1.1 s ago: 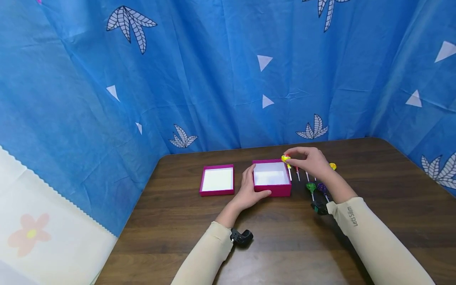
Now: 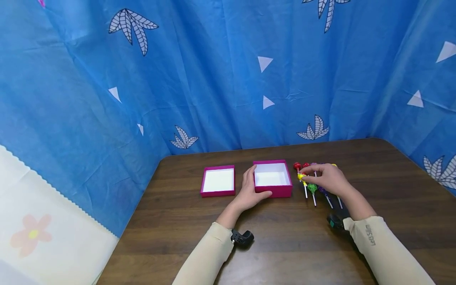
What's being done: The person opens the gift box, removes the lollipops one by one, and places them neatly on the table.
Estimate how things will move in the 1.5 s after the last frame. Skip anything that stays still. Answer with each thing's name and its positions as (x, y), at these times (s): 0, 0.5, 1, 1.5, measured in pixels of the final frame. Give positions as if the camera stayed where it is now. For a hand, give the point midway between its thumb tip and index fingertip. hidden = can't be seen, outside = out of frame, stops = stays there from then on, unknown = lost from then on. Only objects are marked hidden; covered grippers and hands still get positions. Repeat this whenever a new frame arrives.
right hand: (302, 176) (301, 181) (301, 186) (301, 186)

